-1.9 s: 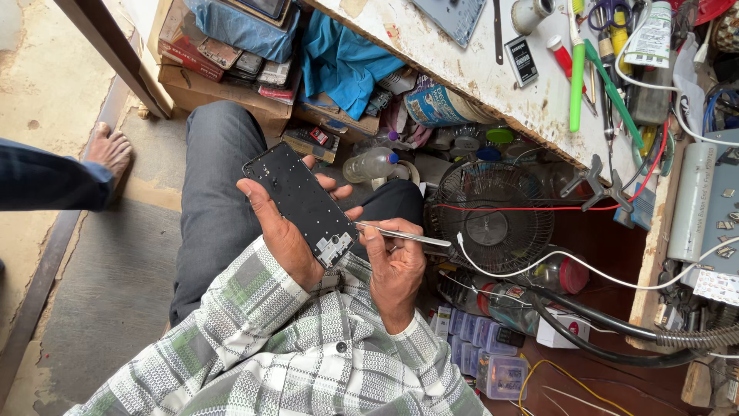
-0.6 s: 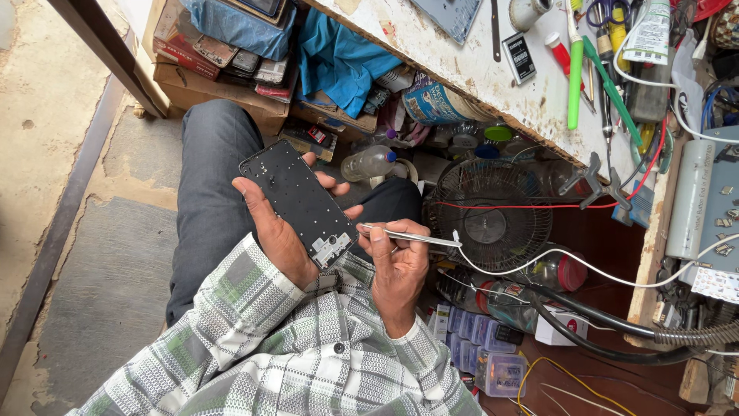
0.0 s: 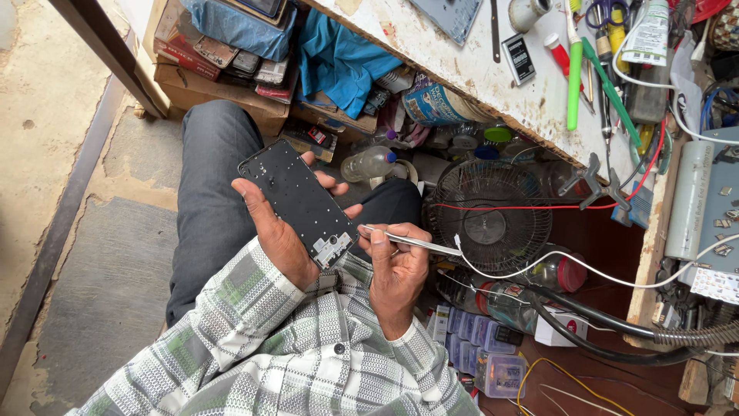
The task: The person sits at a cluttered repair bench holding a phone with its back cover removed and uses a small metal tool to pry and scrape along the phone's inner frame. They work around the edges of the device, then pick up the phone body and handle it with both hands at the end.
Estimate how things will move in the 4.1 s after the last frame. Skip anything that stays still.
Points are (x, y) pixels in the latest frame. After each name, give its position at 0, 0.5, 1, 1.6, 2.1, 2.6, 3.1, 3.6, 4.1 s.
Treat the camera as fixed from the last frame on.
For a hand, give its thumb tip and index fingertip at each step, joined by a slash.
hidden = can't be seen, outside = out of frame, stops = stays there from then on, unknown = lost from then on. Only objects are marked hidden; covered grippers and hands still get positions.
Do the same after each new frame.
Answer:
metal tweezers: (410, 240) (406, 238) (402, 237) (399, 234) (430, 226) (360, 205) (410, 208) (424, 222) (399, 231)
left hand: (232, 184)/(309, 156) (234, 186)/(311, 156) (235, 185)/(309, 157) (243, 183)/(317, 159) (239, 182)/(315, 157) (256, 192)/(320, 162) (239, 180)/(314, 158) stops
right hand: (378, 235)/(390, 225) (372, 234)/(383, 226) (369, 234)/(379, 225) (367, 231)/(375, 223) (404, 228)/(406, 218) (360, 236)/(372, 212) (395, 209)/(401, 194) (402, 225)/(404, 214) (371, 233)/(384, 220)

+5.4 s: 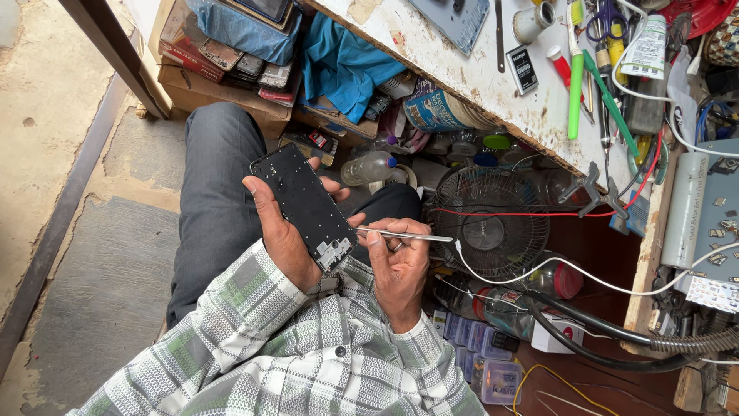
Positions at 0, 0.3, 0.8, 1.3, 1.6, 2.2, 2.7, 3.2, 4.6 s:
black phone frame: (303, 208) (304, 208) (307, 211) (303, 208) (304, 208) (300, 206) (317, 221) (311, 215) (311, 213)
metal tweezers: (403, 235) (401, 234) (393, 225) (395, 228) (394, 222) (393, 227) (392, 214) (392, 222) (394, 214)
left hand: (244, 181)/(314, 162) (246, 182)/(315, 164) (254, 185)/(319, 169) (249, 187)/(315, 164) (249, 185)/(314, 163) (244, 185)/(311, 164) (266, 190)/(329, 176) (259, 194)/(323, 175) (258, 192)/(324, 173)
right hand: (373, 237)/(389, 224) (371, 236)/(388, 224) (363, 226)/(378, 216) (365, 229)/(381, 219) (363, 223)/(379, 214) (362, 227)/(378, 218) (362, 217)/(377, 208) stops

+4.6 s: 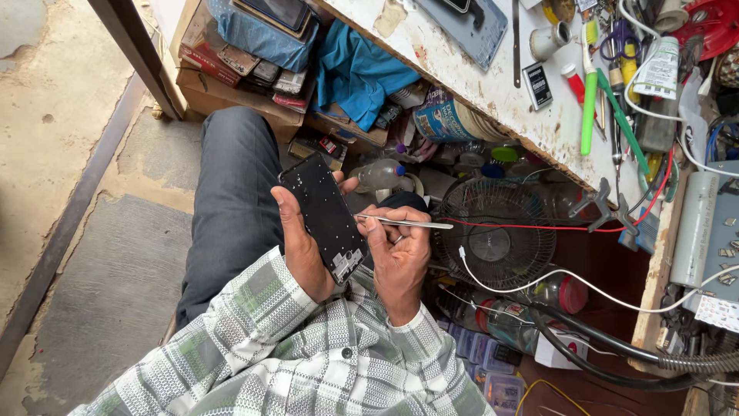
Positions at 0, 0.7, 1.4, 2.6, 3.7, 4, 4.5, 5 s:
metal tweezers: (404, 222) (412, 232) (411, 235) (409, 231) (411, 256) (412, 256) (412, 249) (406, 224)
left hand: (272, 195)/(337, 179) (258, 181)/(330, 176) (264, 182)/(331, 174) (288, 186)/(352, 187) (281, 177)/(346, 176) (276, 178)/(341, 176) (281, 182)/(346, 181) (288, 182)/(353, 189)
right hand: (371, 224)/(389, 213) (382, 236)/(394, 224) (383, 237)/(396, 226) (378, 234)/(393, 223) (382, 258)/(395, 248) (383, 259)/(397, 249) (381, 248)/(394, 240) (378, 227)/(391, 218)

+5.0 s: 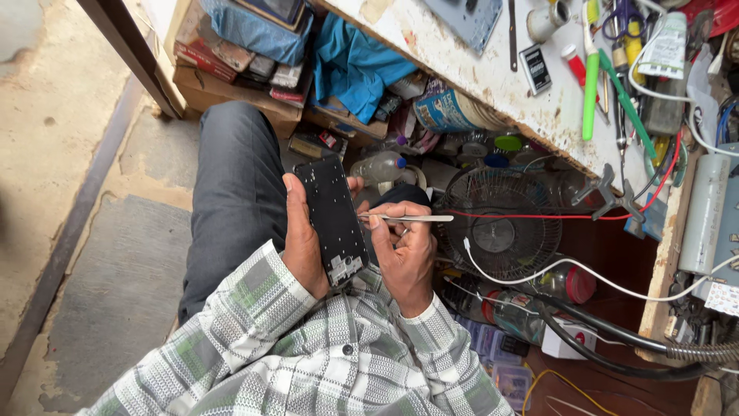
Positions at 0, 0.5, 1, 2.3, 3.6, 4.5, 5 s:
black phone frame: (330, 221) (337, 228) (338, 229) (347, 235) stops
metal tweezers: (405, 217) (404, 197) (407, 185) (411, 175) (412, 185) (417, 181) (420, 185)
left hand: (284, 177)/(351, 183) (300, 183)/(360, 189) (300, 182)/(360, 189) (313, 187)/(365, 197) (312, 190)/(369, 194) (311, 189)/(372, 207) (314, 192)/(355, 177)
right hand: (377, 221)/(390, 211) (373, 197)/(385, 187) (376, 189)/(390, 179) (380, 180)/(393, 171) (379, 182)/(396, 175) stops

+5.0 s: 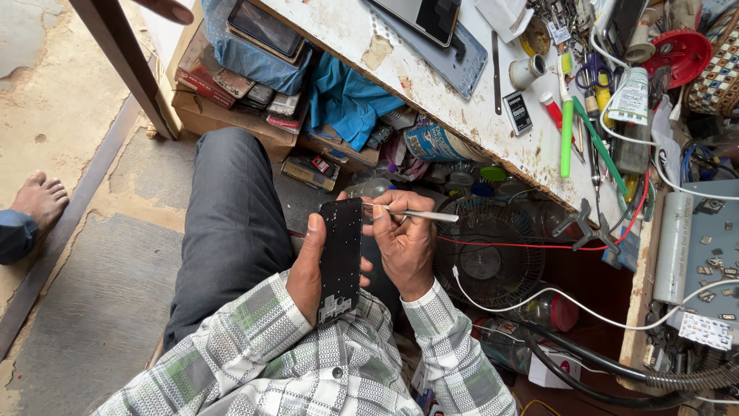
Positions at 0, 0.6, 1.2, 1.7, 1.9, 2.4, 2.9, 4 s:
metal tweezers: (411, 213) (410, 213) (413, 212) (401, 215) (403, 215) (404, 199) (405, 209) (407, 215)
left hand: (309, 217)/(348, 203) (311, 217)/(337, 196) (300, 211)/(367, 234) (306, 220)/(363, 238) (311, 221)/(366, 235) (295, 207)/(359, 216) stops

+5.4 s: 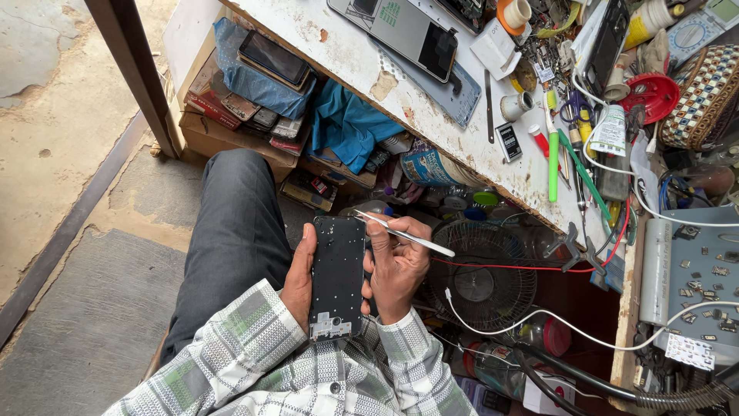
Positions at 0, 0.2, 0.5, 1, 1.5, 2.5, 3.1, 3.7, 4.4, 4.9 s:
metal tweezers: (404, 233) (416, 237) (415, 239) (410, 242) (410, 228) (410, 232) (406, 228) (408, 229) (420, 226) (414, 219)
left hand: (304, 226)/(363, 255) (308, 228)/(371, 258) (304, 222)/(369, 235) (306, 219)/(370, 258) (303, 223)/(366, 243) (309, 229)/(364, 240) (312, 234)/(364, 243) (313, 237)/(364, 245) (313, 230)/(369, 258) (315, 226)/(369, 268)

